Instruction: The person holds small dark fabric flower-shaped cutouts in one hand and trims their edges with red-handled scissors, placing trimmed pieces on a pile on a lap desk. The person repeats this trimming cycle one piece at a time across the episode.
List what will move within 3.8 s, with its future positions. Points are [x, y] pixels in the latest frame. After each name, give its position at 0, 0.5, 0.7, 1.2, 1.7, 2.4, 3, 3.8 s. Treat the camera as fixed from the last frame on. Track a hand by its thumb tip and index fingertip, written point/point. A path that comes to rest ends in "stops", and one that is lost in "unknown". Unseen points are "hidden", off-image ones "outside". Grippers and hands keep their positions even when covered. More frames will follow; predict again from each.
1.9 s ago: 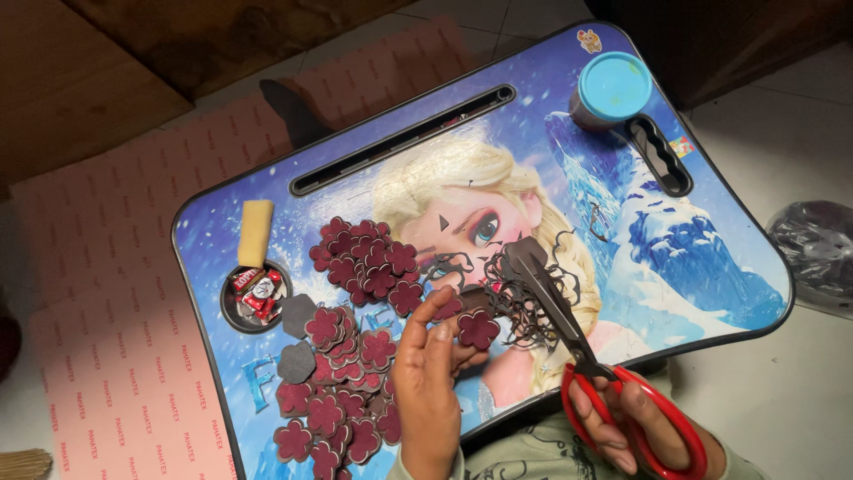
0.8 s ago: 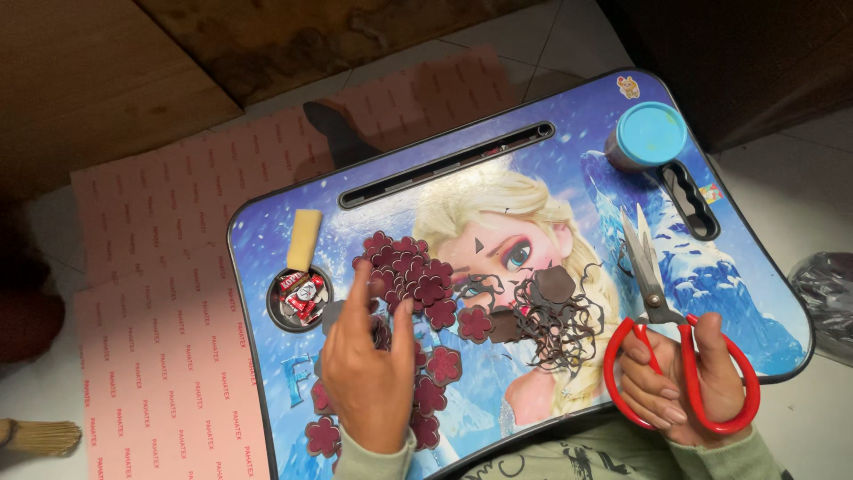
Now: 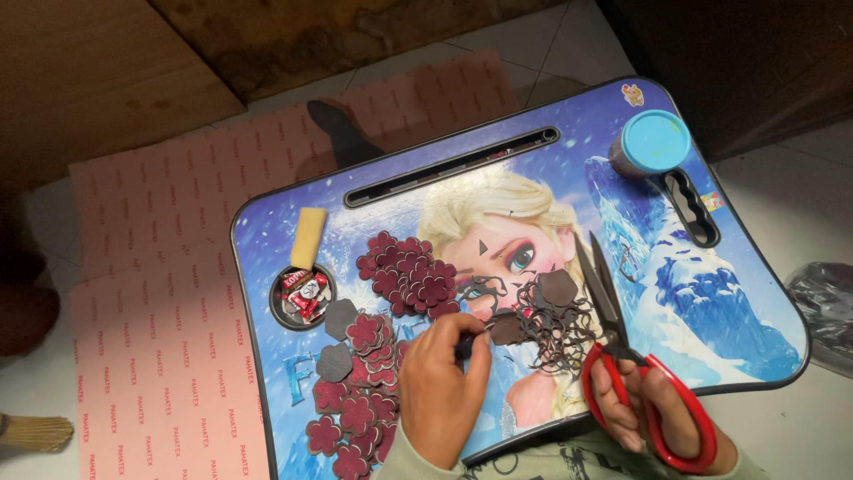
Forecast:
red-handled scissors: [620, 349] [557, 383] [555, 384] [556, 387] [563, 387] [566, 389] [577, 397] [574, 401]
maroon fabric flower cutout: [468, 341] [497, 333] [499, 333] [508, 340] [522, 351] [526, 353] [536, 360] [520, 361]
left hand: [483, 337]/[475, 324] [497, 341]/[480, 308] [502, 341]/[473, 301] [510, 346]/[489, 328] [522, 355]/[500, 340] [525, 356]/[505, 340] [538, 365]/[517, 346] [521, 369]/[505, 342]
right hand: [658, 363]/[601, 390] [590, 445]/[538, 403] [583, 453]/[532, 398] [579, 455]/[536, 399] [591, 455]/[535, 387] [607, 449]/[542, 409] [630, 453]/[556, 437] [627, 448]/[573, 453]

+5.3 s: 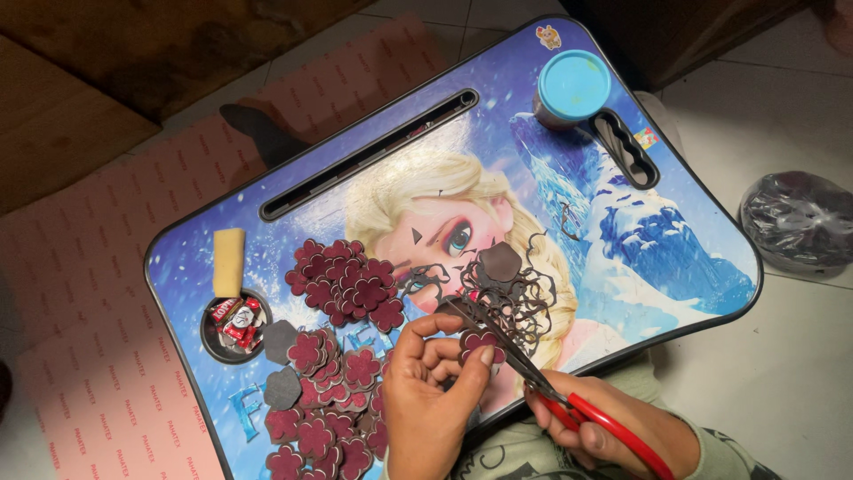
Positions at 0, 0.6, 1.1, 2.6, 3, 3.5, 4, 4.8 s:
maroon fabric flower cutout: [481, 348] [474, 347] [477, 346] [471, 345] [490, 347] [499, 346] [497, 344] [502, 360]
left hand: [486, 355]/[460, 325] [479, 352]/[451, 321] [479, 351]/[455, 325] [472, 349]/[445, 323] [490, 351]/[475, 332] [498, 349]/[491, 341] [494, 342]/[485, 330] [504, 361]/[488, 336]
right hand: [592, 434]/[547, 430] [592, 430]/[556, 429] [588, 436]/[548, 428] [593, 434]/[560, 430] [595, 433]/[545, 429] [589, 427]/[531, 422] stops

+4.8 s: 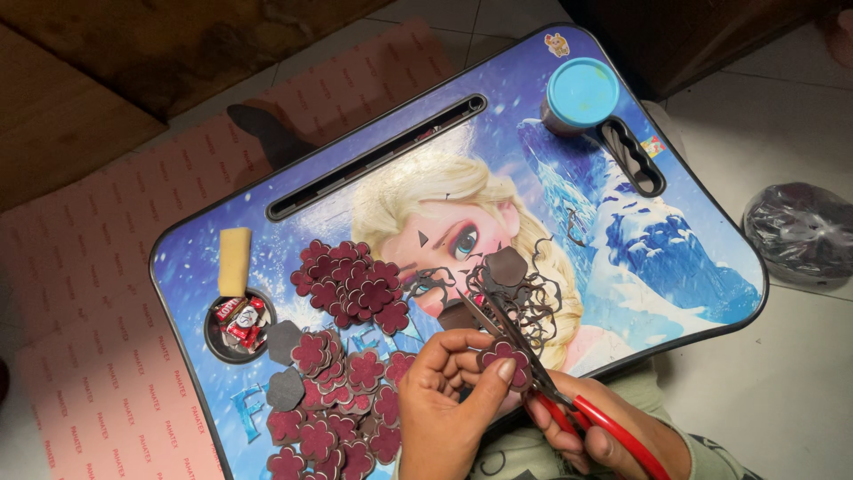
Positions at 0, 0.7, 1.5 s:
maroon fabric flower cutout: [505, 365] [489, 368] [476, 366]
left hand: [508, 367]/[491, 340] [489, 367]/[476, 340] [473, 362]/[461, 339]
right hand: [608, 437]/[534, 427] [602, 434]/[558, 437] [604, 437]/[570, 435]

